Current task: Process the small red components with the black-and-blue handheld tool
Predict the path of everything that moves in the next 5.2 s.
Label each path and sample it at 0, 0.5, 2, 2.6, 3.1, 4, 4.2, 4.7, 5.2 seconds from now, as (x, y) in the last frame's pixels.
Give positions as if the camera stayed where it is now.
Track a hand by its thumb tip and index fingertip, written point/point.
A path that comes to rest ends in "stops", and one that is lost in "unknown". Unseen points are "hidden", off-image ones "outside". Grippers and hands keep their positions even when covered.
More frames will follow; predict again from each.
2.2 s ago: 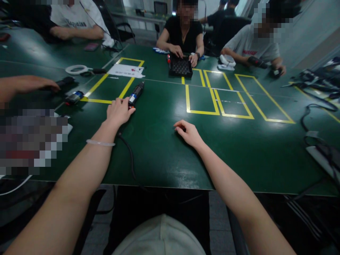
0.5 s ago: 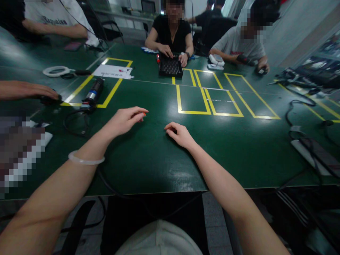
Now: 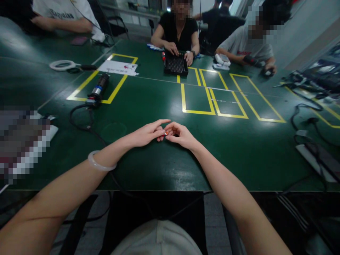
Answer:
black-and-blue corded electric screwdriver: (98, 90) (98, 90) (98, 90) (98, 90) (99, 90) (156, 109) (167, 115) (171, 118) (172, 116)
left hand: (167, 131)/(170, 122) (166, 132)/(168, 124) (166, 131)/(168, 125) (114, 101)/(103, 90) (101, 105)/(90, 96) (154, 126)/(149, 112) (163, 133)/(162, 117) (166, 136)/(166, 120) (169, 131)/(166, 118)
right hand: (165, 138)/(165, 132) (168, 130)/(168, 129) (167, 132)/(168, 128) (168, 131)/(169, 127) (168, 132)/(168, 128) (169, 130)/(171, 126) (170, 130)/(172, 128) (169, 131)/(170, 130) (171, 130)/(168, 130)

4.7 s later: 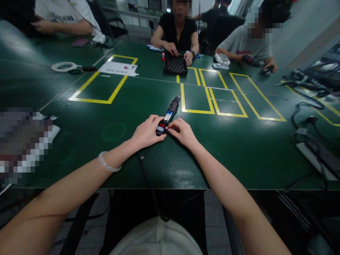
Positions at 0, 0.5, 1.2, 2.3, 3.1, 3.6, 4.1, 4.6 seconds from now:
black-and-blue corded electric screwdriver: (168, 116) (169, 114) (157, 107) (111, 91) stops
small red switch component: (166, 128) (166, 127) (151, 119) (112, 103) (155, 122) (165, 128) stops
left hand: (165, 135)/(165, 119) (168, 130)/(165, 118) (153, 121)/(150, 108) (115, 105)/(106, 100) (156, 120)/(161, 113) (163, 126)/(167, 121) (165, 130)/(164, 128) (164, 126)/(160, 133)

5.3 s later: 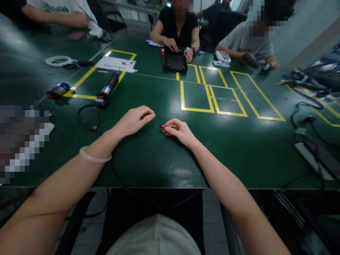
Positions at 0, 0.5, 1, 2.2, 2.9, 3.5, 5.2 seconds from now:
black-and-blue corded electric screwdriver: (107, 89) (107, 89) (118, 93) (165, 115) (168, 113) (142, 100) (100, 86)
small red switch component: (161, 127) (164, 125) (164, 124) (164, 127) (164, 126) (136, 112) hidden
left hand: (154, 116)/(154, 118) (110, 104)/(99, 96) (121, 110)/(116, 100) (162, 133)/(162, 118) (165, 128)/(161, 117) (140, 114)/(133, 104) (97, 96)/(93, 96)
right hand: (164, 129)/(166, 127) (165, 126)/(168, 125) (166, 126)/(169, 123) (166, 129)/(167, 129) (168, 127)/(166, 127) stops

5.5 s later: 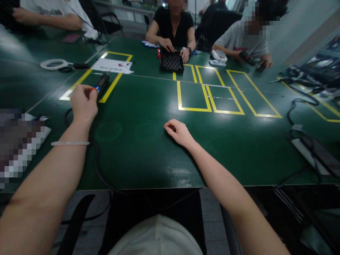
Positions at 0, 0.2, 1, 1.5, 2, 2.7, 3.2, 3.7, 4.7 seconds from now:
black-and-blue corded electric screwdriver: (99, 87) (99, 87) (99, 87) (99, 87) (99, 87) (99, 87) hidden hidden (164, 115)
small red switch component: (95, 89) (128, 108) (163, 127) stops
left hand: (97, 93)/(96, 89) (130, 103)/(132, 101) (160, 131)/(164, 123) (161, 128)/(160, 126) (161, 128)/(162, 128) (131, 107)/(129, 101) unknown

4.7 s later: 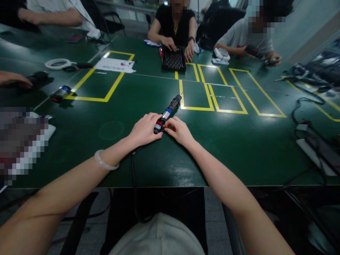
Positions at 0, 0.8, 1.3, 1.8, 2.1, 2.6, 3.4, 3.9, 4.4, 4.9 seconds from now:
black-and-blue corded electric screwdriver: (167, 114) (168, 112) (126, 94) (99, 88) stops
small red switch component: (164, 126) (163, 125) (123, 106) (98, 101) (97, 101) (93, 98) (162, 131) (162, 126) stops
left hand: (161, 132)/(163, 118) (163, 127)/(161, 115) (128, 107)/(119, 98) (106, 103)/(94, 98) (103, 104)/(93, 100) (98, 100)/(90, 98) (162, 129)/(168, 122) (161, 130)/(165, 126) (161, 129)/(161, 126) (130, 106)/(125, 97)
right hand: (166, 129)/(166, 129) (167, 128)/(163, 125) (169, 127)/(165, 124) (168, 128)/(165, 125) (168, 128)/(165, 125) (168, 129)/(165, 126) (160, 137)/(161, 132) (163, 127)/(165, 130) (163, 130)/(164, 126) (165, 128)/(166, 125)

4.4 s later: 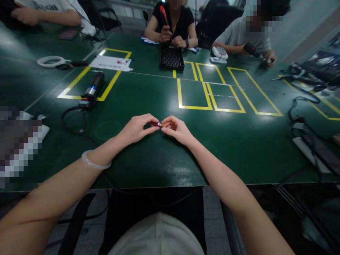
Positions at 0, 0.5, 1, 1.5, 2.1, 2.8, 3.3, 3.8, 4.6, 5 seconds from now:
black-and-blue corded electric screwdriver: (92, 89) (92, 89) (92, 89) (116, 98) (163, 114) (165, 114) (166, 112) (141, 100) (104, 87) (103, 86)
small red switch component: (160, 125) (161, 124) (161, 126) (161, 125) (163, 125) (161, 126) (160, 124) (136, 112) (105, 100) (101, 97)
left hand: (159, 128)/(159, 126) (127, 105)/(122, 97) (101, 106)/(90, 95) unknown
right hand: (161, 130)/(163, 125) (163, 128)/(164, 124) (162, 128)/(164, 126) (163, 128)/(164, 126) (165, 129)/(166, 126) (164, 129)/(163, 129) (164, 130)/(159, 127) (167, 127)/(164, 125) stops

